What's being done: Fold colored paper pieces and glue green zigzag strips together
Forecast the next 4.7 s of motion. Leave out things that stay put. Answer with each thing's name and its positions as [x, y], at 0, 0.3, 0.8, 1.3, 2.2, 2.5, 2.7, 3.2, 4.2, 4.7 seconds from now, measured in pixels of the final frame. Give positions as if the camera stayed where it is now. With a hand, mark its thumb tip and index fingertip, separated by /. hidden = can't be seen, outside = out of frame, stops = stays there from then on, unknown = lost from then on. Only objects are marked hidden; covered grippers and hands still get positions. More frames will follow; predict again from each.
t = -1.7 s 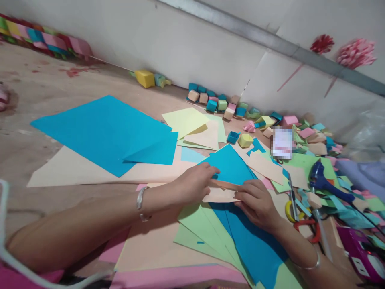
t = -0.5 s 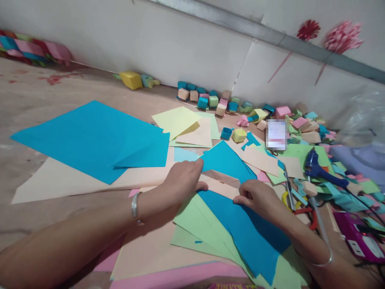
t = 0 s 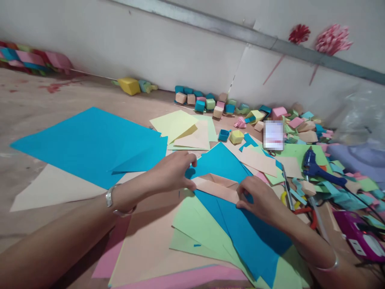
peach folded paper box: [217, 187] [217, 189] [212, 182] [191, 148] [202, 173] [204, 174] [204, 176] [207, 176] [206, 183] [207, 190]
left hand: [196, 185]/[195, 169] [210, 175]/[206, 180] [197, 150]/[197, 149] unknown
right hand: [237, 202]/[243, 198] [232, 197]/[234, 199] [233, 195]/[230, 197] [202, 173]/[198, 168] [212, 164]/[211, 168] [207, 166]/[203, 167] [210, 164]/[210, 165] [216, 162]/[211, 160] [212, 167]/[208, 169] [215, 167]/[217, 174]

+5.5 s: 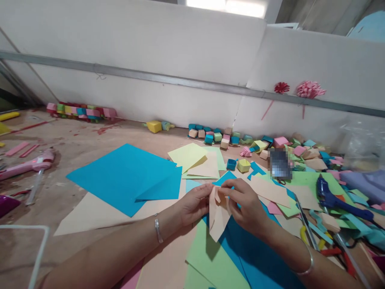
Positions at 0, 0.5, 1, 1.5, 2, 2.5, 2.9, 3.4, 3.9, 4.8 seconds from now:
peach folded paper box: [218, 212] [216, 218] [216, 217] [210, 216] [216, 223] [222, 184] [217, 185] [217, 190] [222, 195] [219, 193]
left hand: [216, 186]/[217, 190] [221, 192]/[218, 197] [222, 194]/[221, 205] [220, 194]/[225, 208] [221, 191]/[231, 211] [225, 201]/[220, 185] [225, 200]/[220, 194] [226, 205]/[218, 202] [228, 210]/[225, 189] [224, 199]/[222, 191]
right hand: [232, 196]/[218, 194] [228, 198]/[225, 201] [230, 198]/[230, 203] [227, 197]/[232, 209] [231, 208]/[234, 212] [228, 190]/[225, 188] [222, 195]/[227, 197] [223, 195]/[218, 195] [227, 194]/[224, 192] [223, 194]/[221, 190]

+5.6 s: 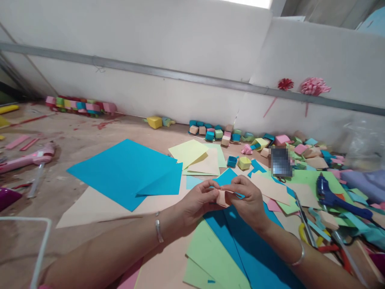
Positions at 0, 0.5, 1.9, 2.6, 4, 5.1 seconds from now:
peach folded paper box: [223, 197] [223, 194] [225, 202] [224, 200] [225, 200] [218, 190]
left hand: [223, 193]/[218, 192] [218, 187]/[215, 186] [224, 192]/[228, 191] [226, 194]/[230, 196] [227, 197]/[228, 187] [213, 177]/[223, 197]
right hand: [229, 192]/[221, 188] [231, 190]/[227, 191] [234, 195]/[236, 206] [235, 194]/[232, 201] [234, 199]/[230, 203] [226, 192]/[224, 196]

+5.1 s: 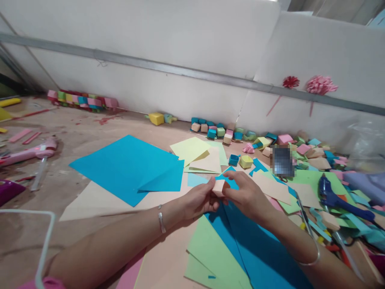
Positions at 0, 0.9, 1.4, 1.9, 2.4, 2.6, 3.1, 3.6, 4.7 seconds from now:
peach folded paper box: [220, 188] [235, 167] [230, 172] [219, 184] [221, 187] [223, 191] [228, 195] [226, 193] [225, 198]
left hand: [215, 175]/[224, 195] [241, 249]/[248, 238] [234, 259]/[250, 229] [221, 191]/[225, 182] [222, 190]/[221, 194] [224, 192]/[224, 195] [225, 199]/[232, 202] [227, 209]/[225, 188] [223, 196]/[220, 201]
right hand: [228, 190]/[225, 193] [238, 170]/[235, 173] [241, 175]/[235, 167] [225, 186]/[222, 189] [228, 182]/[224, 184] [227, 183]/[225, 182] [230, 195]/[233, 199] [233, 189]/[235, 197] [226, 193]/[232, 203]

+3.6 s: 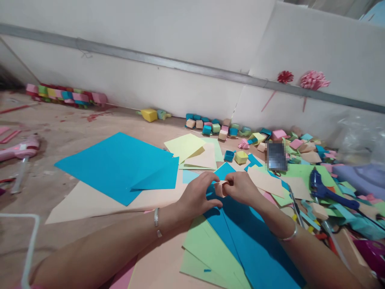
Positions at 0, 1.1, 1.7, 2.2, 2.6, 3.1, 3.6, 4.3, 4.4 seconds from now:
peach folded paper box: [221, 189] [220, 194] [213, 179] [228, 168] [229, 166] stops
light green paper strip: [284, 199] [284, 199] [284, 199] [284, 199] [284, 199] [284, 199] [285, 191] [287, 180] [287, 182]
left hand: [222, 205]/[220, 185] [218, 193]/[215, 197] [208, 183]/[206, 187] [216, 197]/[218, 177] [217, 198]/[217, 182] [216, 195]/[216, 179] stops
right hand: [228, 185]/[230, 193] [221, 189]/[228, 198] [215, 189]/[215, 174] [228, 170]/[229, 161] [231, 172]/[233, 157] [222, 173]/[215, 168] [285, 173]/[283, 174] [305, 183]/[299, 182] [309, 184]/[303, 181]

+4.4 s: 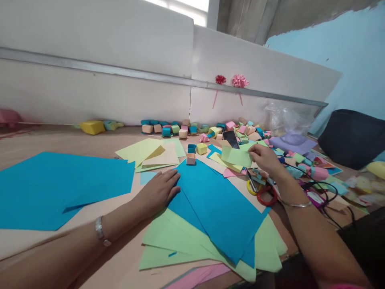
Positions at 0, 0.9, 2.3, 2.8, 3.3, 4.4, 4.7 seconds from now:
light green paper strip: [236, 156] [187, 192] [189, 185] [190, 189] stops
thin metal craft knife: [250, 178] [250, 178] [256, 168] [222, 176] [218, 178] [219, 179] [218, 182]
left hand: [180, 186]/[181, 175] [174, 184]/[180, 181] [176, 178]/[175, 165] stops
right hand: [252, 153]/[249, 153] [210, 191]/[206, 195] [255, 169]/[255, 164] [229, 177]/[224, 179] [226, 176]/[222, 178] [228, 174]/[223, 176] [226, 176]/[222, 179]

